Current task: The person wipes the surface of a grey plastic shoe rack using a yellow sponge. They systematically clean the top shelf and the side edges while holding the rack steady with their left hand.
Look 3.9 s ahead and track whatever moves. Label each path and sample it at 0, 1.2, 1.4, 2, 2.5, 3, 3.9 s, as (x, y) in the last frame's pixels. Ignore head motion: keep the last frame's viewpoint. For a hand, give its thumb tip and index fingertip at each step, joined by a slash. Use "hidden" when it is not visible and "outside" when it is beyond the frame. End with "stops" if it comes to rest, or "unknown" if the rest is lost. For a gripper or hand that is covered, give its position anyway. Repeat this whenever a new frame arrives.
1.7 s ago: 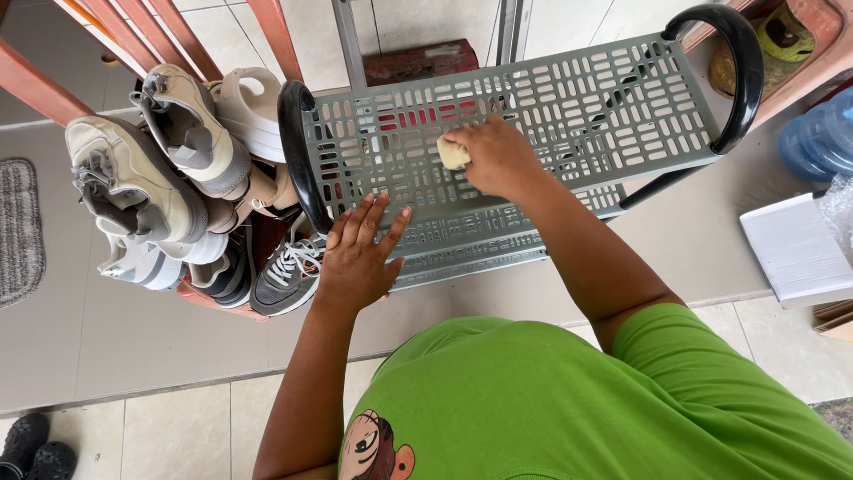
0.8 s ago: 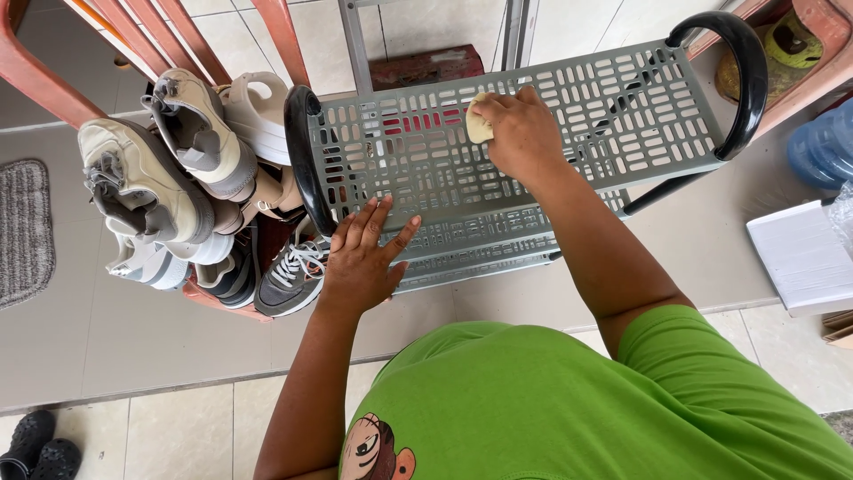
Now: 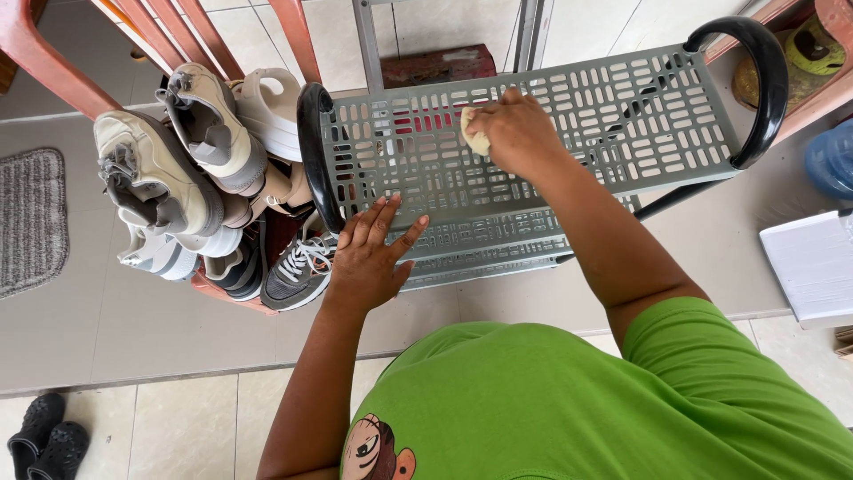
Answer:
yellow sponge: (475, 131) (522, 115) (523, 142) (496, 212) (656, 163) (639, 166) (647, 144)
right hand: (496, 153)/(470, 130) (542, 128)/(520, 107) (533, 158)/(516, 144) (504, 222)/(494, 221) (665, 175)/(653, 161) (658, 185)/(643, 159) (665, 160)/(657, 135)

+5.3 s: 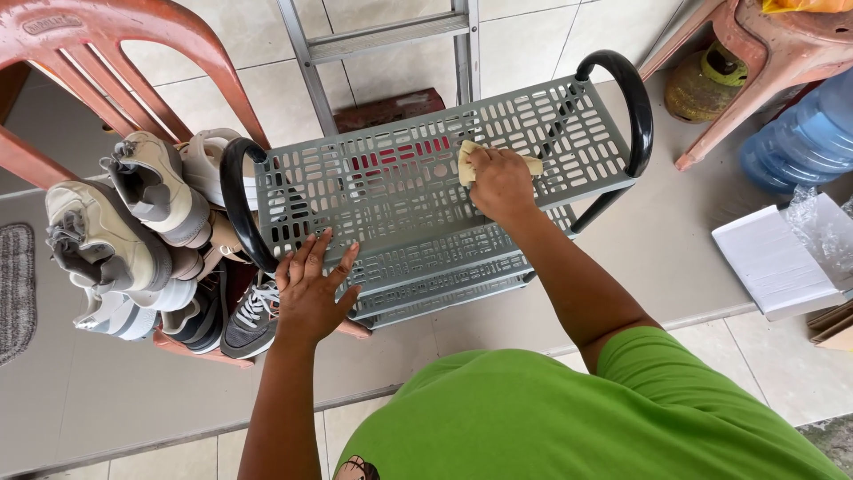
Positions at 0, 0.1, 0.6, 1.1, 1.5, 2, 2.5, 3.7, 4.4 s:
yellow sponge: (471, 163) (465, 170) (468, 117) (477, 96) (490, 128) (532, 110) (539, 106) (495, 190) (565, 174)
grey plastic shoe rack: (441, 167) (441, 166) (443, 165) (442, 165) (442, 168) (442, 169) (441, 172) (441, 174) (441, 184)
left hand: (354, 286)/(358, 248) (354, 285)/(358, 247) (355, 285)/(360, 249) (354, 283)/(359, 251) (352, 283)/(357, 251) (358, 284)/(358, 250) (361, 286)/(360, 249) (359, 288)/(358, 244) (334, 290)/(340, 273)
right hand: (478, 172)/(472, 160) (475, 181)/(469, 168) (470, 138)/(470, 122) (496, 106)/(474, 90) (512, 127)/(494, 120) (557, 127)/(531, 105) (566, 120)/(542, 93) (520, 202)/(499, 185) (576, 185)/(574, 161)

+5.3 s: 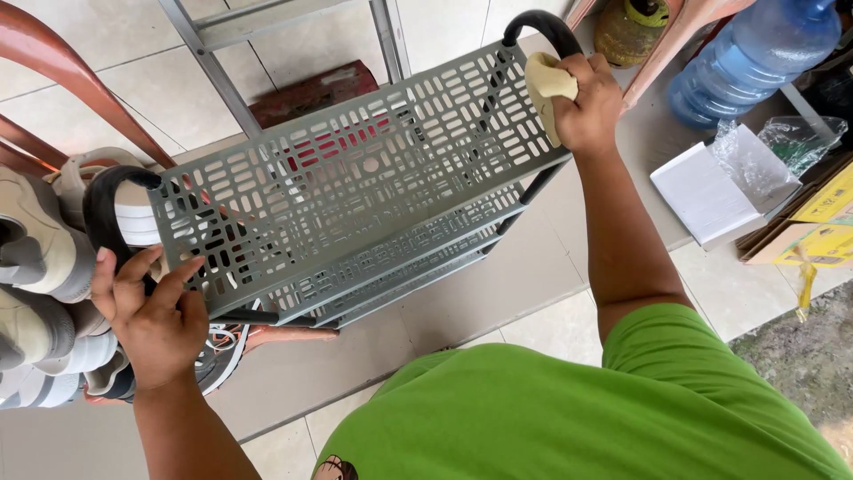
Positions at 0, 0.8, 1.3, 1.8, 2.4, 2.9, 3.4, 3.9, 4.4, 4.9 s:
yellow sponge: (548, 89) (495, 76) (469, 62) (383, 111) (277, 212) (239, 308) (237, 310) (266, 278) (464, 189) (461, 211)
left hand: (168, 292)/(197, 261) (150, 265)/(107, 242) (158, 267)/(117, 245) (164, 266)/(123, 243) (162, 263)/(124, 239) (164, 266)/(126, 237) (162, 272)/(135, 245) (167, 268)/(137, 243) (172, 269)/(135, 245) (175, 279)/(141, 252)
right hand: (561, 92)/(556, 73) (518, 101)/(494, 66) (491, 79)/(474, 53) (404, 119)/(381, 103) (295, 217)/(268, 211) (256, 307)/(239, 316) (255, 311)/(236, 321) (290, 294)/(276, 301) (478, 197)/(462, 192) (470, 230)/(459, 208)

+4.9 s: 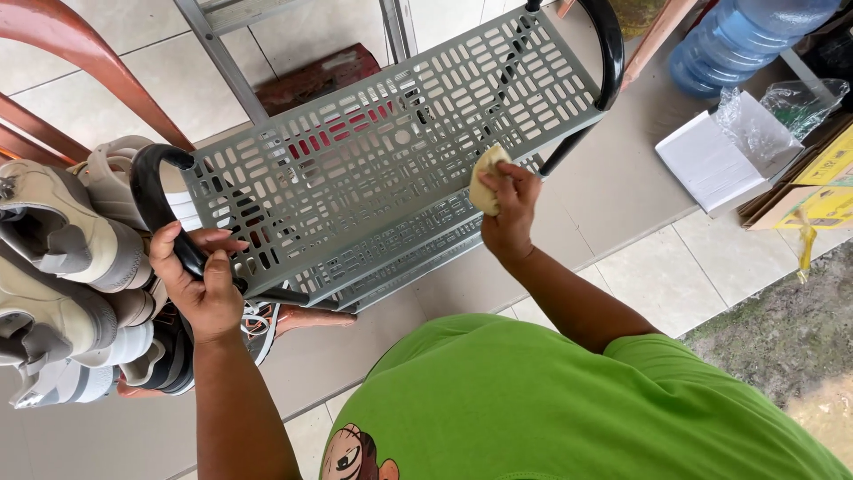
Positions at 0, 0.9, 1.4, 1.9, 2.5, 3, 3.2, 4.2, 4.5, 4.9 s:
yellow sponge: (488, 179) (520, 101) (404, 175) (363, 178) (304, 187) (275, 204) (245, 195) (257, 252) (320, 212) (283, 190)
grey plastic shoe rack: (403, 144) (404, 144) (400, 145) (394, 148) (378, 151) stops
left hand: (214, 258)/(181, 230) (219, 251)/(178, 227) (219, 253)/(178, 227) (218, 252)/(181, 227) (226, 254)/(192, 226) stops
right hand: (496, 198)/(487, 175) (540, 117)/(525, 95) (419, 184)/(405, 173) (382, 191)/(365, 177) (324, 192)/(302, 182) (301, 204)/(274, 197) (267, 196)/(227, 192) (272, 245)/(241, 255) (338, 210)/(313, 218) (305, 191)/(272, 191)

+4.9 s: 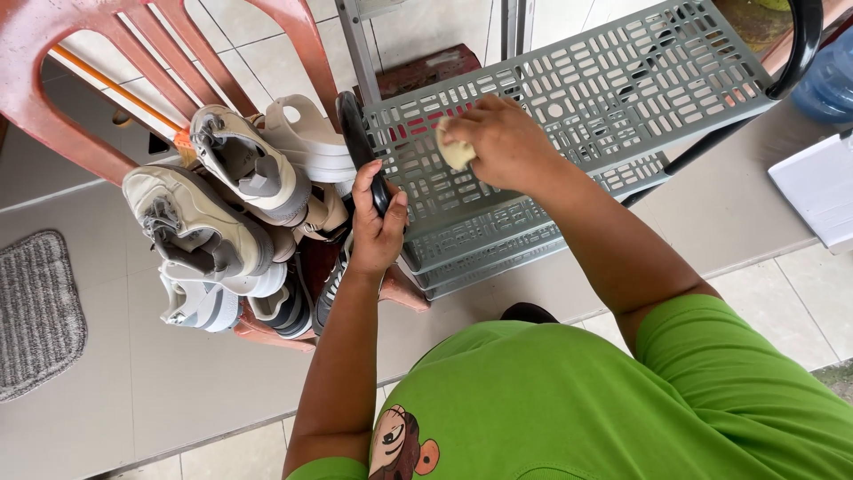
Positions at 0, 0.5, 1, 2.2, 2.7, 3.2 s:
yellow sponge: (454, 144) (397, 132) (415, 129) (469, 99) (479, 84) (487, 88)
right hand: (473, 148)/(447, 144) (426, 126)/(385, 137) (440, 128)/(404, 132) (505, 92)/(461, 100) (517, 80)/(471, 81) (517, 97)/(479, 88)

